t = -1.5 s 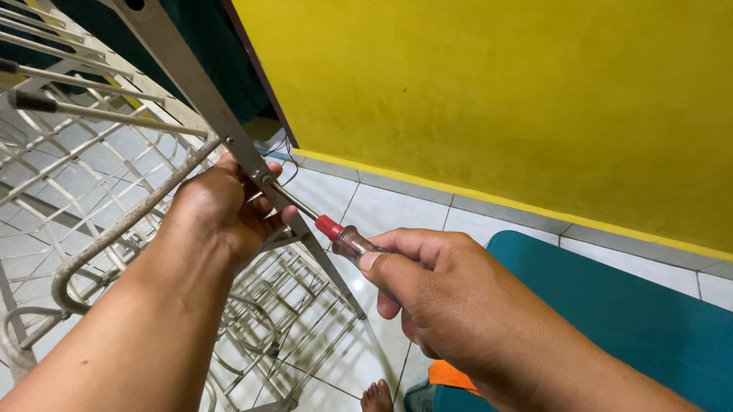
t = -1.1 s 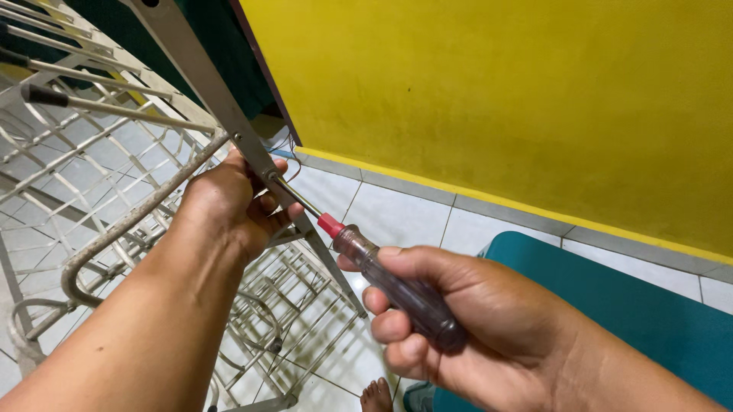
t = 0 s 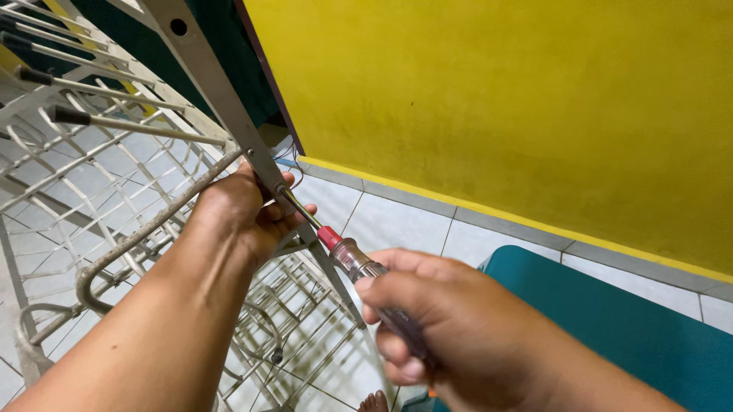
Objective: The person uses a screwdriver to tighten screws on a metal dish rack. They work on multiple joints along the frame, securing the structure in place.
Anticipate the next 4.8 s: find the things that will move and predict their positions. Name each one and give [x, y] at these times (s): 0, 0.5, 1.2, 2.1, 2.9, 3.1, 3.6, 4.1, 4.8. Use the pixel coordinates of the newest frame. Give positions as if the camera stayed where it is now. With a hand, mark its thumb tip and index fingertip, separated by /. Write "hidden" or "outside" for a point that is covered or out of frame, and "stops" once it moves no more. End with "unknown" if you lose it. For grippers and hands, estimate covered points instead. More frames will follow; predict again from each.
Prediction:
left hand: [257, 175]/[280, 169] [261, 173]/[280, 167] [270, 171]/[287, 172] [268, 166]/[290, 173] [262, 168]/[286, 174] [266, 170]/[291, 176] [263, 182]/[281, 176] [304, 213]/[297, 208] [311, 213]/[303, 203]
right hand: [359, 279]/[356, 284] [345, 300]/[352, 260] [368, 291]/[372, 257] [352, 283]/[363, 298] [347, 279]/[370, 265] [363, 278]/[367, 295] [348, 280]/[358, 281] [382, 296]/[386, 273] [361, 293]/[382, 259]

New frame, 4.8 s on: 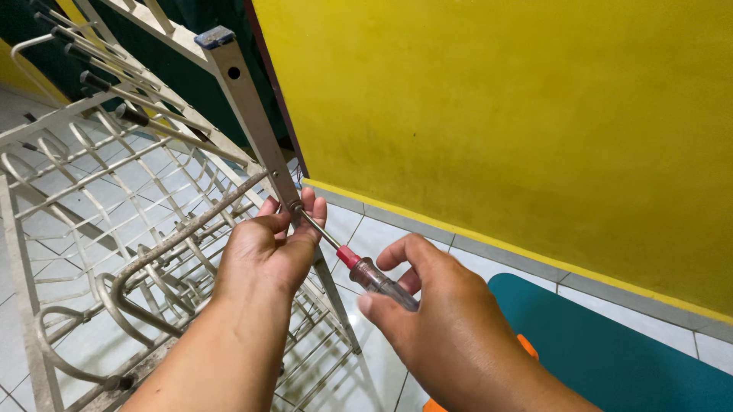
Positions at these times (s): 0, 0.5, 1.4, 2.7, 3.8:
left hand: [322, 231]/[313, 222] [289, 205]/[279, 190] [285, 213]/[268, 198] stops
right hand: [365, 305]/[384, 275] [371, 287]/[379, 287] [370, 308]/[382, 262] [368, 306]/[378, 278] [368, 305]/[381, 292]

